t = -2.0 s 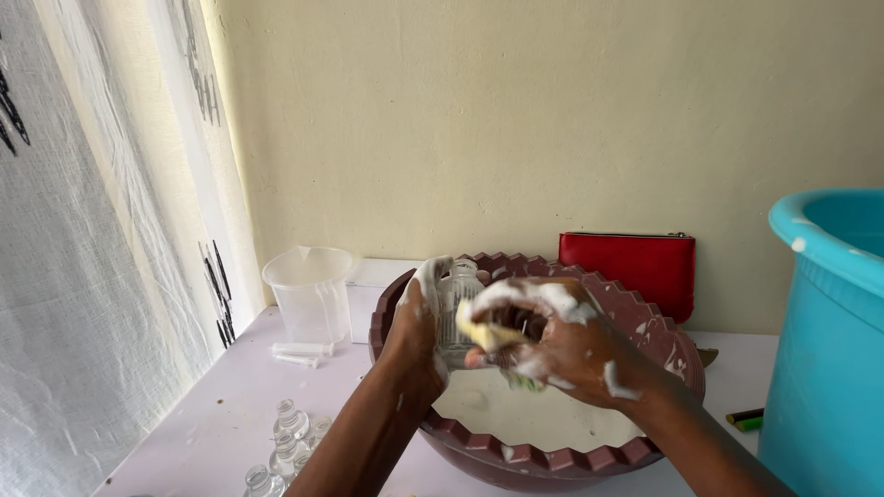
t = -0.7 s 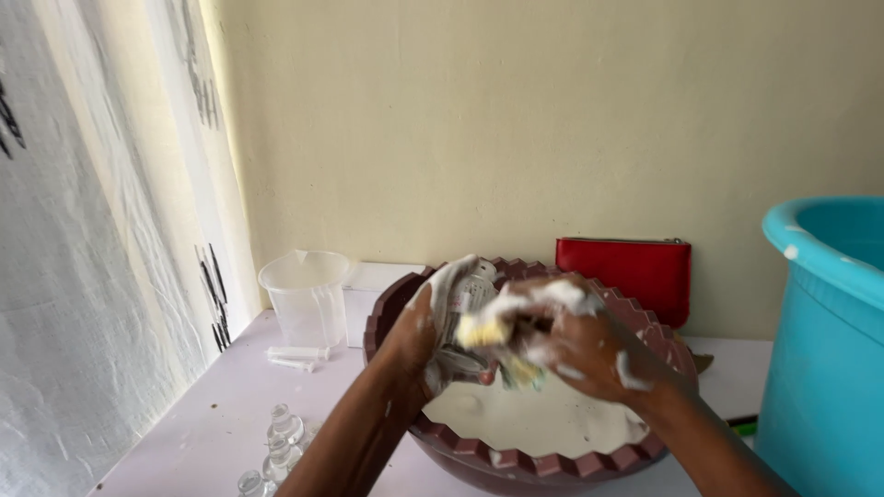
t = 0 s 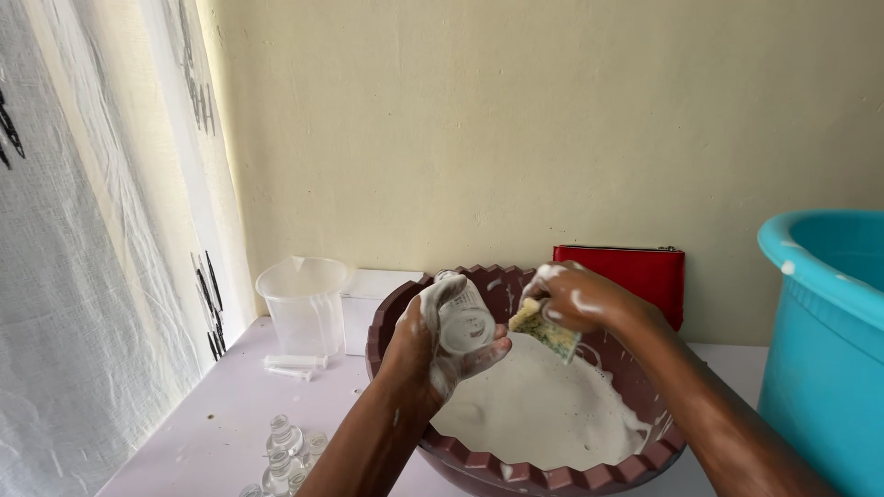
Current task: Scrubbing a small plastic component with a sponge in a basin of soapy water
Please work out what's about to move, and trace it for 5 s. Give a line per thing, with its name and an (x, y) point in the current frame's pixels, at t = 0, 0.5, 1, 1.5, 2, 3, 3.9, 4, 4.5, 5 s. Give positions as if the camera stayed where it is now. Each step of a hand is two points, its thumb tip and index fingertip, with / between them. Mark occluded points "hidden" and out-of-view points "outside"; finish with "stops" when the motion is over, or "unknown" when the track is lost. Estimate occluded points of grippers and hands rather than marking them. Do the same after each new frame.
small clear ribbed bottle: (464, 318) (464, 318) (465, 322) (465, 319) (451, 313) (440, 322) (456, 320) (460, 323) (459, 329) (454, 322)
yellow and green sponge: (544, 329) (525, 335) (526, 347) (552, 388) (525, 398) (481, 401) (521, 265) (506, 257) (470, 305) (478, 344)
left hand: (471, 282)/(463, 296) (473, 280)/(483, 290) (474, 282)/(477, 298) (473, 277)/(482, 302) (429, 269)/(455, 282) (396, 301)/(448, 300) (433, 278)/(457, 277) (436, 285)/(467, 276) (450, 276)/(481, 293) (444, 270)/(471, 282)
right hand: (553, 310)/(524, 301) (522, 317)/(498, 307) (518, 331)/(505, 326) (525, 364)/(526, 371) (515, 384)/(497, 383) (469, 387)/(455, 375) (517, 265)/(507, 245) (496, 257)/(527, 236) (474, 312)/(462, 295) (486, 343)/(476, 325)

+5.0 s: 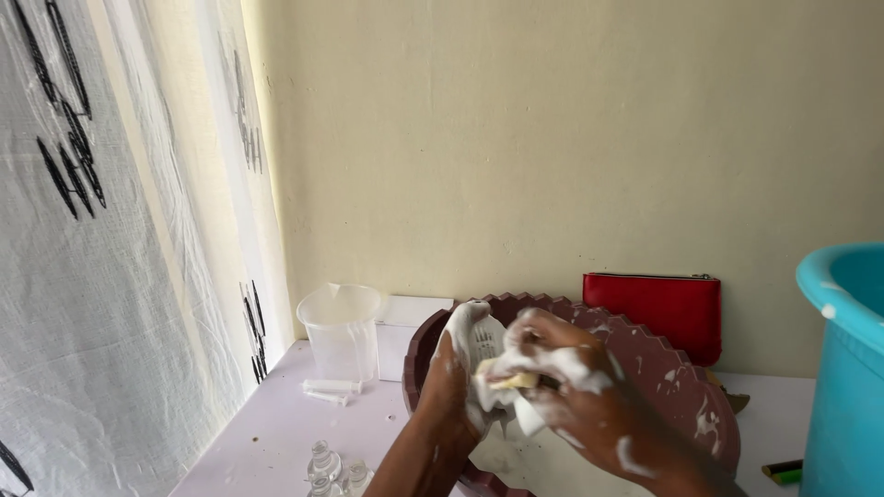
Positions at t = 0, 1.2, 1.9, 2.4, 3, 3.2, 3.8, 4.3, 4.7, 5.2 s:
small clear ribbed bottle: (486, 356) (470, 352) (476, 343) (492, 353) (507, 365) (512, 367) (512, 365) (495, 356) (483, 354) (487, 348)
yellow and green sponge: (511, 380) (514, 376) (494, 383) (499, 386) (519, 320) (530, 317) (536, 317) (512, 324) (501, 357) (504, 361)
left hand: (477, 307)/(501, 315) (478, 314)/(488, 305) (426, 311)/(442, 310) (453, 326)/(468, 332) (457, 289)/(511, 328) (466, 284)/(526, 343) (473, 279)/(487, 308) (449, 279)/(492, 303) (440, 290)/(508, 313) (467, 297)/(487, 300)
right hand: (519, 379)/(508, 361) (497, 389)/(504, 377) (509, 391)/(494, 387) (512, 400)/(501, 392) (537, 349)/(512, 322) (528, 329)/(531, 301) (527, 317)/(544, 299) (497, 363)/(483, 313) (490, 380)/(492, 344) (497, 374)/(485, 340)

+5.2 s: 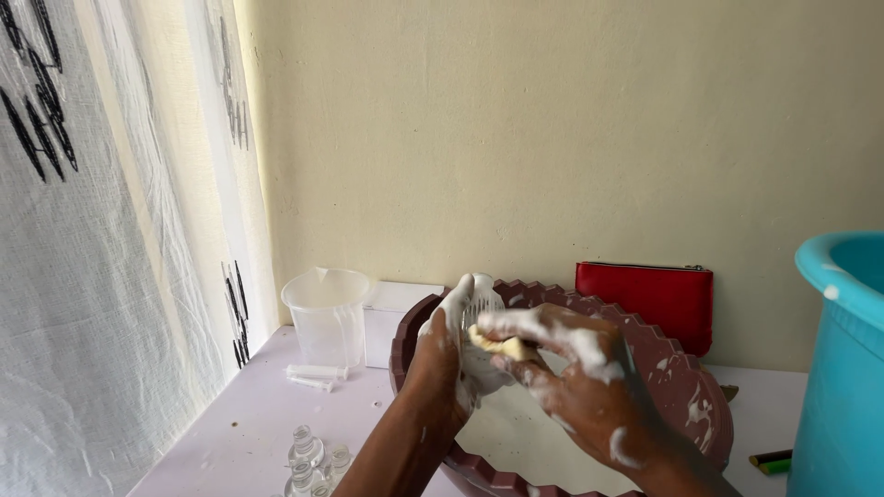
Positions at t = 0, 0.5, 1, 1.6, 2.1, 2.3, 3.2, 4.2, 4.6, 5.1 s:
small clear ribbed bottle: (482, 334) (491, 350) (488, 345) (488, 336) (487, 335) (510, 364) (489, 344) (511, 318) (509, 324) (526, 340)
yellow and green sponge: (501, 345) (497, 355) (495, 364) (498, 369) (494, 381) (525, 320) (504, 359) (553, 318) (536, 323) (564, 318)
left hand: (463, 280)/(483, 286) (491, 295)/(512, 306) (489, 295)/(513, 301) (459, 315)/(487, 309) (477, 292)/(503, 284) (508, 298)/(542, 331) (480, 286)/(512, 309) (534, 366)/(498, 265) (541, 360)/(502, 268) (528, 382)/(527, 272)
right hand: (493, 359)/(481, 323) (522, 375)/(488, 350) (525, 378)/(483, 364) (534, 382)/(491, 364) (505, 381)/(482, 384) (539, 333)/(514, 314) (508, 363)/(496, 360) (580, 306)/(554, 302) (528, 314)/(524, 304) (568, 311)/(551, 300)

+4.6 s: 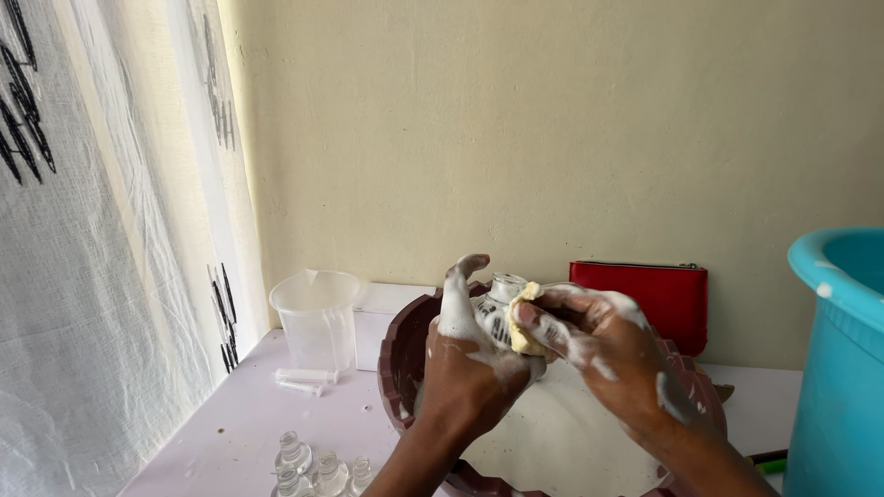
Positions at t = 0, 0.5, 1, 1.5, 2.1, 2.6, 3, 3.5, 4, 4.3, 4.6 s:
small clear ribbed bottle: (499, 322) (516, 338) (518, 349) (494, 349) (501, 342) (510, 356) (513, 351) (498, 373) (517, 366) (512, 374) (520, 362)
yellow and green sponge: (526, 320) (554, 316) (532, 332) (530, 327) (542, 307) (535, 313) (550, 329) (532, 325) (540, 318) (530, 323) (552, 323)
left hand: (530, 358)/(492, 265) (517, 380)/(517, 269) (526, 393)/(492, 256) (485, 365)/(495, 252) (495, 374)/(476, 341) (524, 393)/(515, 375) (510, 375)/(506, 333) (489, 395)/(516, 400) (521, 403)/(508, 380) (518, 412)/(537, 404) (520, 393)/(506, 369)
right hand: (518, 311)/(514, 302) (559, 309)/(542, 298) (530, 355)/(514, 319) (519, 332)/(513, 304) (544, 311)/(527, 310) (524, 327)/(533, 330) (541, 293)/(542, 290) (523, 343)/(505, 309) (539, 328)/(542, 345) (529, 330)/(530, 339) (540, 313)/(521, 295)

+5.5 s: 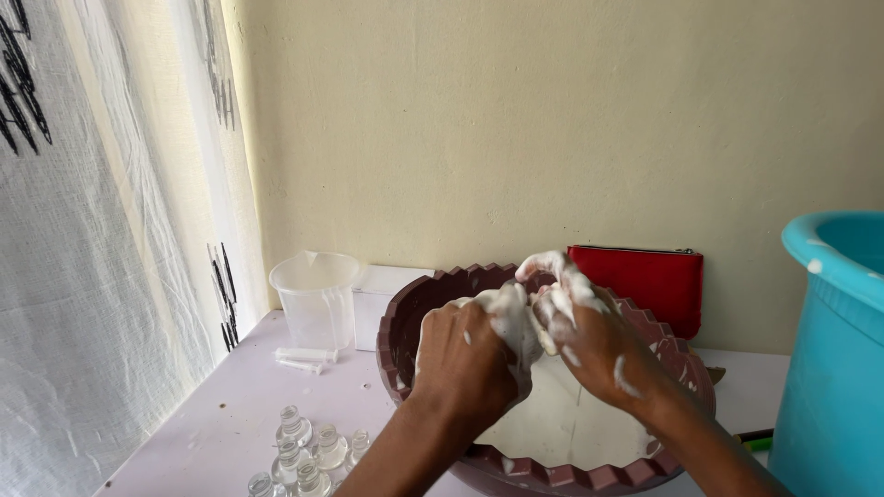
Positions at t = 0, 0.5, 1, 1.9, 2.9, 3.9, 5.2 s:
yellow and green sponge: (550, 312) (553, 317) (581, 270) (553, 345) (563, 337) (540, 314) (553, 353)
left hand: (509, 360)/(511, 329) (515, 350)/(513, 329) (510, 360)/(483, 318) (505, 360)/(487, 327) (499, 352)/(494, 322) (505, 358)/(491, 331) (500, 350)/(492, 331)
right hand: (546, 300)/(522, 291) (548, 304)/(525, 291) (560, 308)/(568, 243) (553, 328)/(544, 303) (560, 321)/(555, 307) (542, 309)/(541, 303) (533, 333)/(526, 314)

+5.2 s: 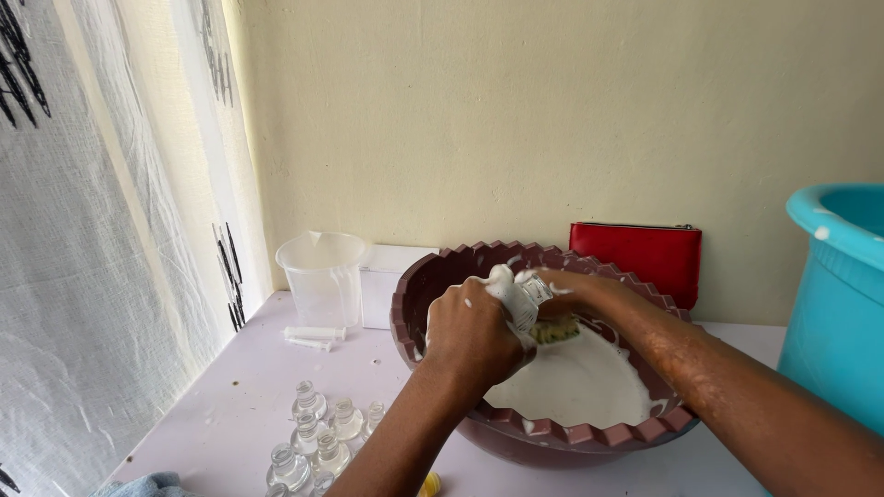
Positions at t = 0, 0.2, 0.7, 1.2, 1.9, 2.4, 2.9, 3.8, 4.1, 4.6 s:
small clear ribbed bottle: (519, 304) (521, 305) (518, 304) (518, 302) (508, 274) (507, 278) (507, 277) (504, 280) (501, 272) (502, 269)
yellow and green sponge: (555, 329) (543, 312) (553, 338) (556, 322) (542, 340) (533, 352) (546, 305) (580, 401) (541, 338) (520, 379)
left hand: (512, 324)/(503, 305) (515, 325)/(505, 301) (512, 320)/(501, 302) (501, 319)/(500, 300) (529, 300)/(492, 287) (531, 300)/(492, 286) (530, 300)/(489, 284) (529, 308)/(490, 277) (522, 298)/(487, 272) (530, 298)/(486, 259)
right hand: (535, 310)/(528, 291) (519, 298)/(524, 287) (520, 319)/(532, 326) (549, 302)/(559, 299) (517, 285)/(509, 270) (518, 314)/(516, 305) (538, 291)/(544, 288) (573, 403)/(574, 393) (550, 405)/(546, 395) (512, 391)/(504, 382)

